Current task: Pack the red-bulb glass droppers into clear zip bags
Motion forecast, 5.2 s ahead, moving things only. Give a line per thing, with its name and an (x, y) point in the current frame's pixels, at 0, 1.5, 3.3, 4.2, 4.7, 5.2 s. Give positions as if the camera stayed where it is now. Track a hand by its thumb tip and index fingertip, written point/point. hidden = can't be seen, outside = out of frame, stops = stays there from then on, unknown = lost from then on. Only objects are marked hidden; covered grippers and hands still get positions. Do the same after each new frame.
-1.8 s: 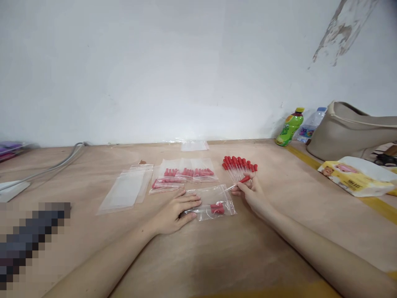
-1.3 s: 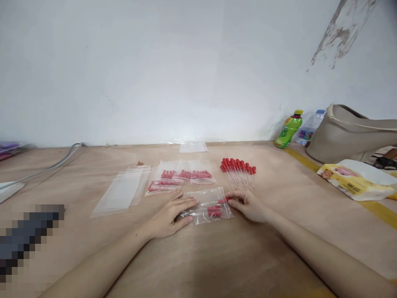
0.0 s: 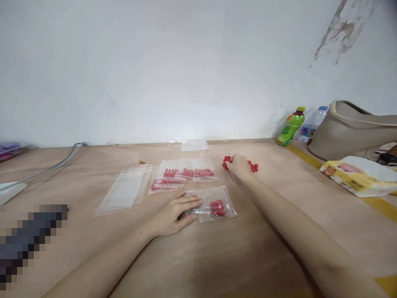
red-bulb glass dropper: (231, 163) (226, 193) (210, 201) (210, 201) hidden hidden
red-bulb glass dropper: hidden hidden (238, 173) (223, 193) (215, 198) (209, 197)
left hand: (196, 216)/(205, 202) (195, 216)/(203, 196) stops
right hand: (229, 162)/(230, 163) (233, 190)/(237, 188) (237, 168)/(240, 163) (230, 191)/(231, 186) (224, 193)/(227, 191) (223, 192)/(222, 196)

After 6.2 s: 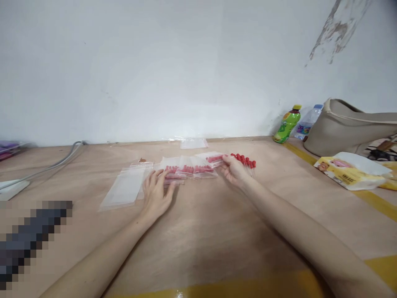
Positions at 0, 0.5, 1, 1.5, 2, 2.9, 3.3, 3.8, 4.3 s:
clear zip bag: hidden (128, 182) (127, 181) (214, 211) (211, 205) (211, 204) (210, 200) stops
red-bulb glass dropper: hidden hidden (223, 165) (244, 176) (241, 187) (241, 186) (233, 187) (222, 195) (213, 203)
left hand: (173, 182)/(170, 172) (141, 178)/(136, 179) (132, 180)/(134, 180) (203, 218)/(211, 200) (202, 217)/(206, 202) (202, 218)/(205, 202) (201, 214)/(202, 199) (201, 213)/(204, 197) (197, 217)/(202, 199)
right hand: (222, 158)/(222, 157) (222, 171)/(229, 178) (222, 163)/(225, 168) (241, 175)/(250, 164) (237, 184)/(247, 174) (238, 183)/(248, 172) (238, 182)/(242, 180) (231, 197)/(233, 190) (225, 203)/(223, 205)

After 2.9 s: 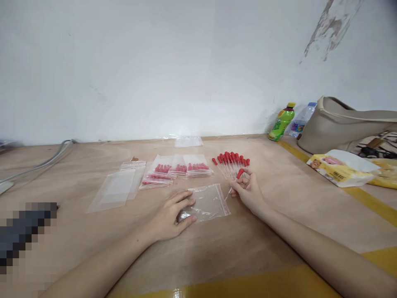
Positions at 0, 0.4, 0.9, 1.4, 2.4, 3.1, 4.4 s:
red-bulb glass dropper: (234, 185) (226, 185) (214, 194) (205, 203) (205, 207) stops
red-bulb glass dropper: (218, 167) (218, 167) (218, 167) (218, 167) (218, 167) (217, 163) (219, 197)
left hand: (194, 218)/(197, 202) (193, 214)/(195, 198) (193, 213)/(196, 196) (189, 216)/(195, 198) (188, 212)/(188, 209) (189, 215)/(196, 206) (189, 215)/(194, 197)
right hand: (231, 181)/(241, 171) (230, 180)/(235, 179) (223, 196)/(226, 189) (217, 202)/(215, 204) (217, 194)/(219, 194) (216, 160)/(218, 162) (229, 198)/(230, 195)

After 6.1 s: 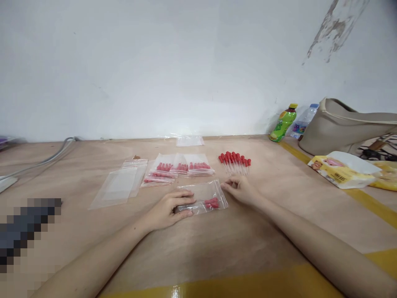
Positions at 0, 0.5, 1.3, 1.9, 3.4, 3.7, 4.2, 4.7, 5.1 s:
red-bulb glass dropper: hidden (232, 161) (224, 182) (207, 199) (205, 198) (205, 198) (205, 198) hidden hidden
red-bulb glass dropper: hidden hidden hidden hidden (222, 164) (224, 163) (235, 173) (218, 192) (206, 196)
left hand: (191, 213)/(198, 200) (191, 214)/(198, 200) (192, 213)/(198, 195) (192, 213)/(197, 194) (192, 214)/(198, 198) (191, 214)/(197, 197) (190, 215)/(196, 200) (192, 214)/(197, 192) (192, 214)/(197, 193)
right hand: (223, 184)/(225, 189) (227, 160)/(229, 165) (229, 177)/(229, 172) (218, 195)/(216, 194) (221, 160)/(225, 160) (220, 160)/(223, 156) (236, 169)/(239, 164) (225, 193)/(225, 188) (218, 190)/(216, 193)

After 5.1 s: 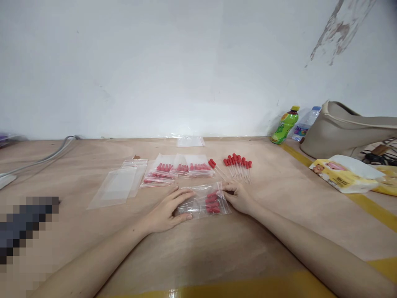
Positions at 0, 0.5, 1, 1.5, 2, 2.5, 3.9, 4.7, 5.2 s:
clear zip bag: (204, 201) (205, 201) (205, 201) (205, 201) (203, 202) (203, 200) (206, 198) (184, 176) (172, 164)
red-bulb glass dropper: (216, 169) (216, 169) (220, 167) (237, 178) (218, 187) (207, 192) hidden hidden hidden
left hand: (191, 216)/(198, 194) (191, 217)/(197, 198) (191, 217)/(197, 198) (191, 217)/(197, 198) (191, 216)/(197, 195) (191, 216)/(197, 195) (190, 209)/(190, 184) (190, 208)/(193, 194) (167, 183)/(161, 188)
right hand: (218, 192)/(216, 195) (225, 175)/(224, 176) (219, 166)/(221, 168) (233, 176)/(243, 165) (226, 185)/(227, 183) (216, 190)/(214, 188) (217, 194)/(212, 193) unknown

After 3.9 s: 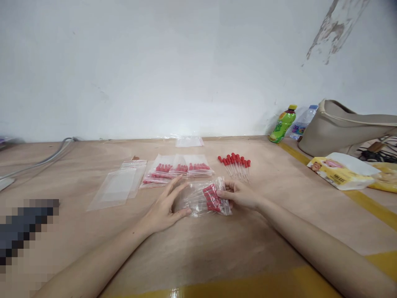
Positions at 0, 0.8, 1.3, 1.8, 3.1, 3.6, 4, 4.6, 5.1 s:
clear zip bag: (205, 198) (183, 177) (171, 165) stops
clear zip bag: (112, 190) (112, 190) (112, 190) (113, 185) (197, 203) (198, 202) (197, 204) (201, 204) (200, 203)
red-bulb glass dropper: hidden hidden hidden (220, 164) (228, 186) (212, 199) (210, 203) (209, 205) (206, 207)
left hand: (189, 209)/(190, 184) (189, 207)/(193, 194) (166, 184)/(161, 189) (132, 186)/(128, 189) (193, 217)/(200, 200) (194, 216)/(200, 196) (194, 216)/(201, 194) (191, 221)/(198, 205) (191, 220)/(198, 205)

